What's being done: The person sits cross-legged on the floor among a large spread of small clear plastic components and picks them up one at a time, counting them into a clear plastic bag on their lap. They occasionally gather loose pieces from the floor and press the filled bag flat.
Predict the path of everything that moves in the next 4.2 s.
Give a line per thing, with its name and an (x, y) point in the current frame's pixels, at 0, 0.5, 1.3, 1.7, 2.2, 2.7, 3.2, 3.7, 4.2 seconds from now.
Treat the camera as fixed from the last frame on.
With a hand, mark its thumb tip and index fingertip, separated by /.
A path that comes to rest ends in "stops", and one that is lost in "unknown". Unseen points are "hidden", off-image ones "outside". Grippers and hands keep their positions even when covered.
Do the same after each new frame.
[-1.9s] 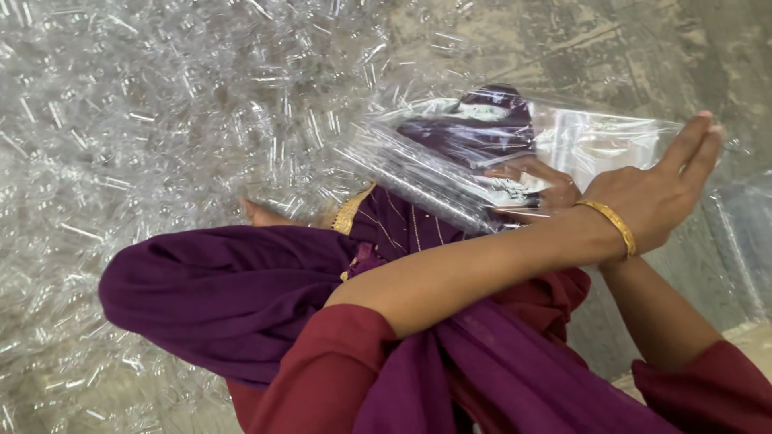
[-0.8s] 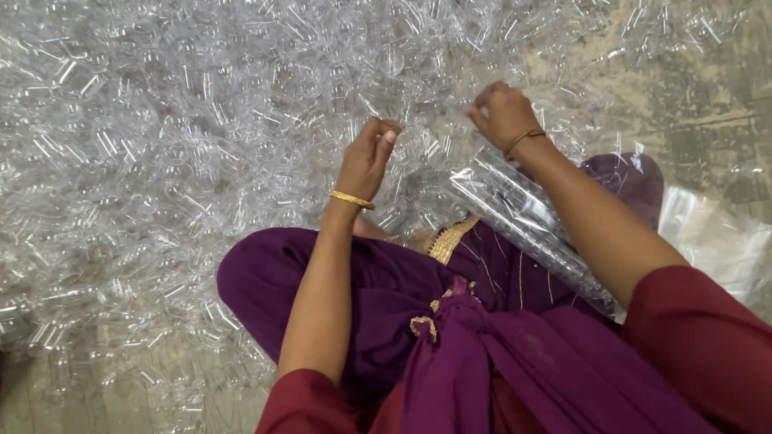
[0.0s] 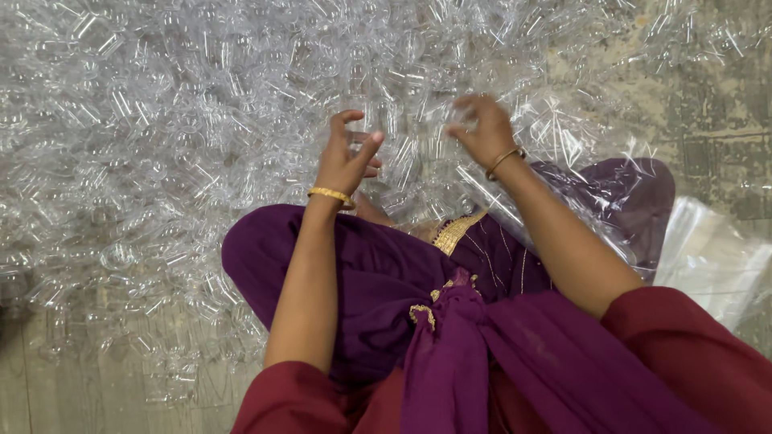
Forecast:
stack of clear plastic pieces: (364, 130) (387, 133) (379, 117) (394, 114) (390, 107) (324, 75) (305, 79) (373, 97) (368, 82)
left hand: (379, 137)/(356, 114) (403, 144)/(390, 109) (390, 139)/(370, 90) (399, 147)/(378, 105) (384, 147)/(364, 108) (350, 99)/(310, 71) (332, 103)/(290, 72) (367, 135)/(345, 96) (365, 123)/(333, 93)
right hand: (445, 134)/(456, 105) (438, 106)/(416, 76) (449, 115)/(436, 95) (426, 83)/(415, 76) (420, 82)/(412, 67) (405, 137)/(393, 105) (351, 88)/(376, 65) (449, 78)/(448, 41) (421, 49)/(419, 41)

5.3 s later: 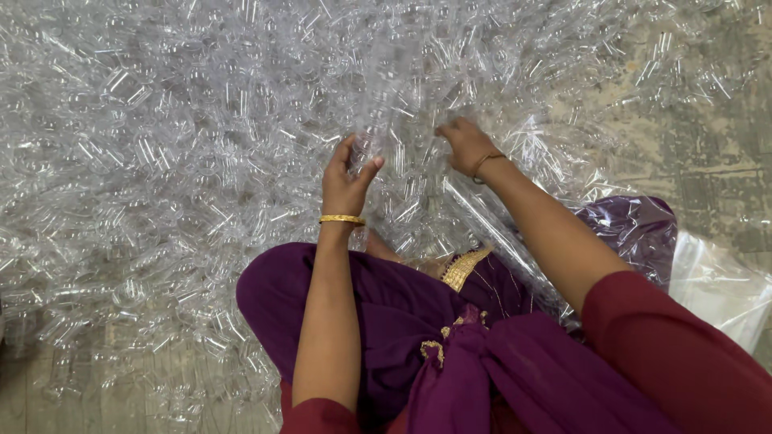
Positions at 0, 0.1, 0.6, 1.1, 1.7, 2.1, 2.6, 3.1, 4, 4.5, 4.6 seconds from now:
clear plastic bag: (567, 223) (567, 223) (567, 223) (567, 223) (567, 223) (567, 223) (567, 223) (567, 223) (567, 223) (559, 250) (554, 244)
stack of clear plastic pieces: (378, 102) (353, 95) (320, 95) (309, 106) (308, 98) (364, 82) (406, 89) (421, 94) (452, 87) (765, 197) (754, 255)
left hand: (381, 159)/(358, 135) (372, 150)/(355, 129) (371, 135)/(362, 124) (351, 127)/(345, 112) (349, 130)/(343, 111) (403, 169)/(363, 110) (410, 176)/(385, 114) (416, 186)/(397, 124) (456, 189)/(443, 122) (657, 323)/(668, 291) (631, 303)/(658, 289)
right hand: (451, 148)/(434, 130) (455, 150)/(438, 131) (426, 144)/(411, 147) (430, 152)/(429, 121) (402, 186)/(411, 149) (408, 170)/(404, 139) (423, 176)/(417, 144) (432, 147)/(445, 93) (462, 194)/(465, 149) (719, 291)/(763, 264) (732, 336)/outside

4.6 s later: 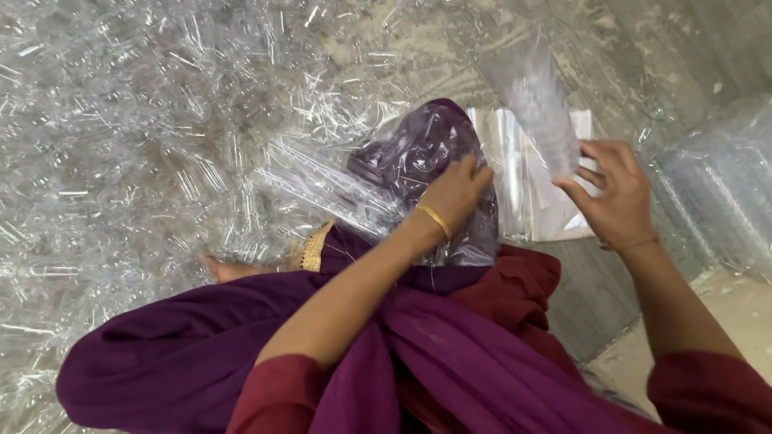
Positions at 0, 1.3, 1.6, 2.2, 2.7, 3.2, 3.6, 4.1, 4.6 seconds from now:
clear plastic bag: (392, 181) (405, 179) (355, 166) stops
stack of clear plastic pieces: hidden hidden hidden (183, 197) (179, 190) (169, 192) (198, 188) (196, 193) (200, 175)
left hand: (479, 197)/(491, 173) (356, 133)/(364, 130) (207, 195)/(202, 163) (197, 208)/(169, 181) (186, 193)/(171, 171) (189, 189)/(141, 175) (215, 202)/(158, 181) (218, 206)/(175, 183) (223, 196)/(180, 171)
right hand: (556, 183)/(575, 146) (498, 152)/(487, 137) (513, 92)/(512, 81) (302, 210)/(284, 196) (262, 180)/(233, 170) (198, 166)/(182, 163) (207, 159)/(217, 160) (227, 148)/(220, 137) (223, 102)/(201, 89)

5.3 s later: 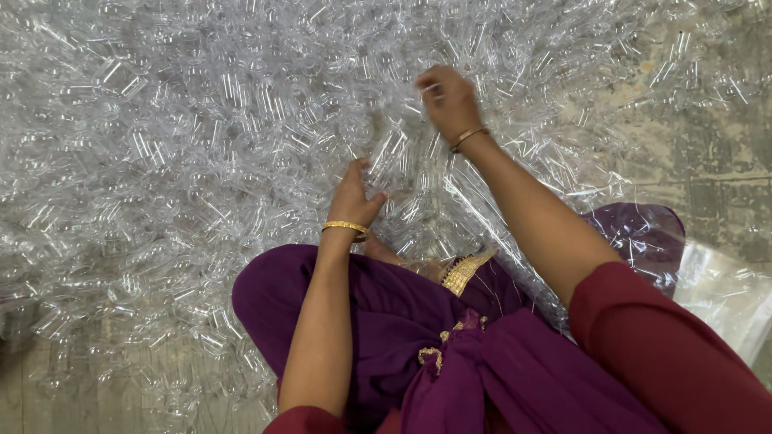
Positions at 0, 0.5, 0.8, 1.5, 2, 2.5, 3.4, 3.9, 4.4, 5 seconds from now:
clear plastic bag: (567, 223) (567, 223) (567, 223) (567, 223) (567, 223) (567, 223) (567, 223) (567, 223) (546, 232) (544, 236)
stack of clear plastic pieces: (391, 151) (406, 145) (410, 145) (404, 129) (414, 121) (430, 127) (384, 84) (691, 151) (705, 335) (667, 299)
left hand: (383, 193)/(365, 160) (395, 192)/(383, 156) (396, 193)/(384, 159) (394, 188)/(376, 155) (396, 187)/(379, 154) (401, 193)/(389, 158) (417, 175)/(403, 132) (640, 277)/(627, 254) (626, 246)/(653, 255) (653, 266)/(703, 238)
right hand: (420, 91)/(416, 82) (472, 98)/(471, 84) (473, 101)/(481, 81) (432, 98)/(434, 68) (496, 80)/(495, 49) (487, 101)/(473, 69) (416, 211)/(415, 174) (672, 238)/(724, 201) (723, 390)/(761, 373) (706, 375)/(743, 352)

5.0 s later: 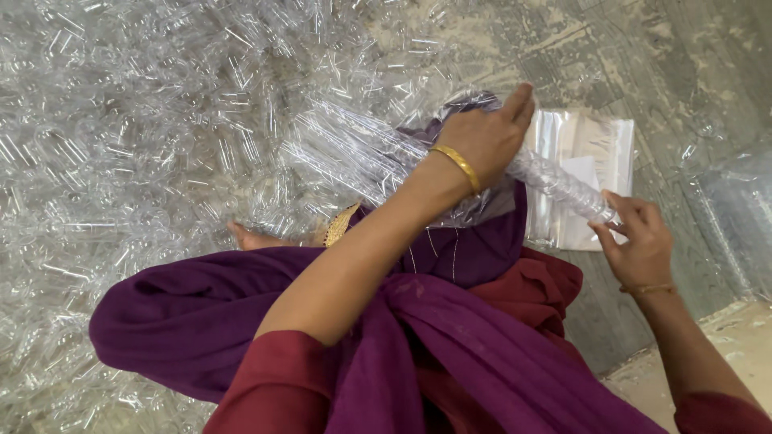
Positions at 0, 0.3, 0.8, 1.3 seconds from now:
clear plastic bag: (398, 163) (411, 151) (412, 149) (419, 162)
stack of clear plastic pieces: (537, 172) (458, 146) hidden hidden
left hand: (495, 148)/(522, 104) (536, 178)/(548, 146) (566, 173)/(578, 110) (324, 236)/(320, 188)
right hand: (590, 223)/(604, 189) (551, 206)/(563, 182) (508, 158)/(507, 128) (438, 141)/(437, 113)

